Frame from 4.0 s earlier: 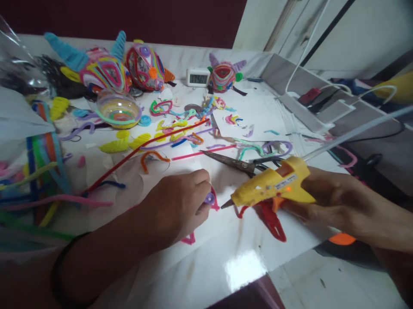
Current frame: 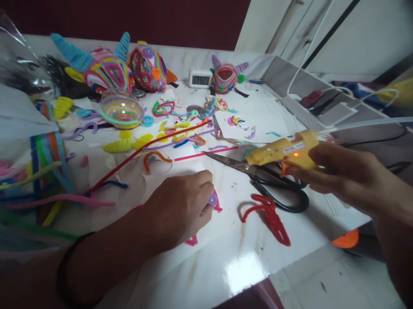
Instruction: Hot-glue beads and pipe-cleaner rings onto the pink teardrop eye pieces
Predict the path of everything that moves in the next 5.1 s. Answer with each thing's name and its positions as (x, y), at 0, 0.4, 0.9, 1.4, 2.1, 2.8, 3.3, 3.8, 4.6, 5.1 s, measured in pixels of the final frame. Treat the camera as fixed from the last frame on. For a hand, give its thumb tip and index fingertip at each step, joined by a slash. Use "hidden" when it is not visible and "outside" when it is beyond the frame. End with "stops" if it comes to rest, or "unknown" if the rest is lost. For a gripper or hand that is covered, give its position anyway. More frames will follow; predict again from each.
yellow hot glue gun: (288, 151) (269, 155) stops
left hand: (206, 202)/(208, 202) (206, 201)/(208, 202) (208, 202)/(209, 203) (207, 201)/(209, 203) (204, 202)/(212, 198) (196, 184)/(211, 179) (199, 197)/(208, 199) (200, 196)/(208, 197) (201, 193)/(206, 198) (200, 194)/(210, 196)
right hand: (287, 168)/(315, 170) (287, 177)/(288, 164) (233, 225)/(221, 215) (232, 227)/(221, 220) (233, 234)/(216, 224) (233, 236)/(216, 223) (235, 236)/(219, 230) (233, 237)/(218, 230) (239, 237)/(224, 232) (236, 236)/(223, 225)

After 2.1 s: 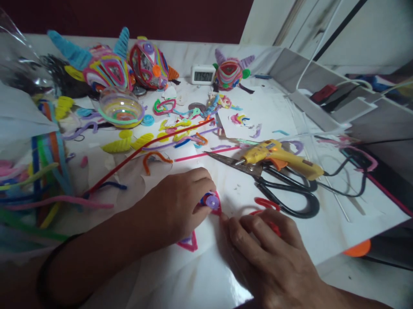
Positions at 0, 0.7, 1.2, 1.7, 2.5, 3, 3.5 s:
left hand: (205, 205)/(214, 201) (197, 186)/(212, 181) (200, 199)/(210, 202) (201, 198)/(209, 200) (201, 195)/(207, 201) (201, 196)/(211, 198) (200, 194)/(209, 197)
right hand: (235, 242)/(217, 229) (235, 243)/(217, 228) (237, 244)/(220, 235) (235, 245)/(220, 235) (242, 246)/(225, 238) (238, 243)/(225, 230) (233, 237)/(220, 228)

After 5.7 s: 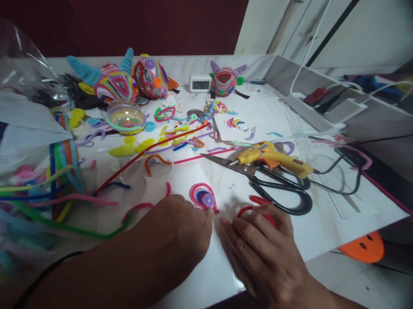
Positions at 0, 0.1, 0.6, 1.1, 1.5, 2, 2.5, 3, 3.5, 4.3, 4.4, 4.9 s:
left hand: (196, 232)/(202, 236) (196, 232)/(201, 234) (198, 228)/(204, 229) (199, 226)/(210, 220) (198, 217)/(201, 221) (207, 209)/(214, 194) (195, 171)/(204, 173) (193, 184)/(201, 184) (192, 191)/(204, 192) (193, 205)/(206, 189) (194, 207)/(205, 193) (194, 208)/(205, 193)
right hand: (230, 237)/(220, 225) (230, 239)/(221, 227) (230, 239)/(222, 226) (231, 238)/(221, 226) (267, 212)/(258, 198) (281, 170)/(281, 148) (275, 211)/(267, 198) (248, 223)/(239, 214) (241, 223)/(232, 214) (231, 230)/(218, 221) (229, 233)/(217, 224) (210, 259)/(192, 242)

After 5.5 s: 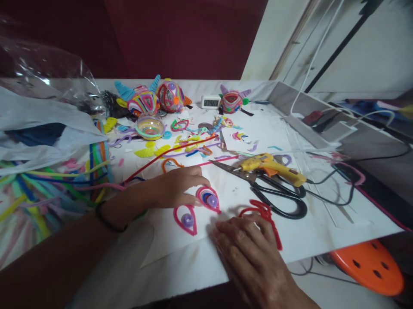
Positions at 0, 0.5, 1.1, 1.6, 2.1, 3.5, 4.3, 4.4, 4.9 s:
left hand: (200, 203)/(210, 190) (202, 191)/(211, 189) (200, 193)/(211, 192) (199, 192)/(213, 191) (200, 193)/(213, 193) (200, 195)/(213, 194) (202, 198)/(213, 196) (200, 197)/(213, 195) (197, 193)/(213, 192)
right hand: (223, 249)/(211, 234) (203, 248)/(192, 223) (205, 243)/(193, 216) (201, 236)/(196, 215) (199, 235)/(197, 213) (204, 241)/(197, 214) (199, 238)/(196, 216) (201, 240)/(196, 218) (293, 180)/(305, 162)

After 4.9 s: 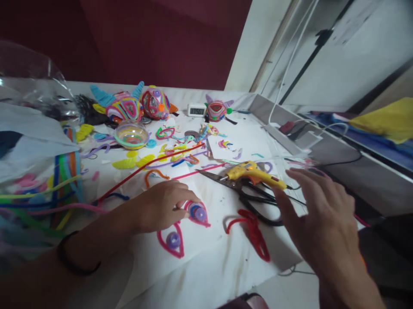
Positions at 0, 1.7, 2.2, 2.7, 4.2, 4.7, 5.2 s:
yellow hot glue gun: (252, 173) (263, 234) hidden hidden (245, 264) (250, 226) (248, 205)
right hand: (277, 190)/(286, 172) (259, 246)/(257, 231) unknown

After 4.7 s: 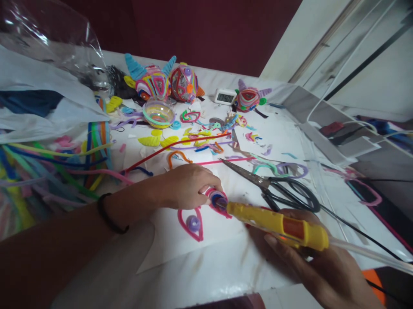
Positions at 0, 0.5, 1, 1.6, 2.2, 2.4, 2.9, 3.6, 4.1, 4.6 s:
yellow hot glue gun: (281, 225) (284, 202) (267, 199) (263, 198) (260, 194) (260, 193) (260, 193) (262, 194) (275, 194) (294, 189)
right hand: (273, 243)/(265, 227) (278, 218)/(269, 211) (267, 215)/(259, 204) (260, 214)/(254, 204) (260, 212)/(249, 201) (260, 210)/(249, 201) (261, 210)/(253, 201) (264, 211)/(253, 198) (272, 214)/(262, 200) (290, 212)/(301, 216)

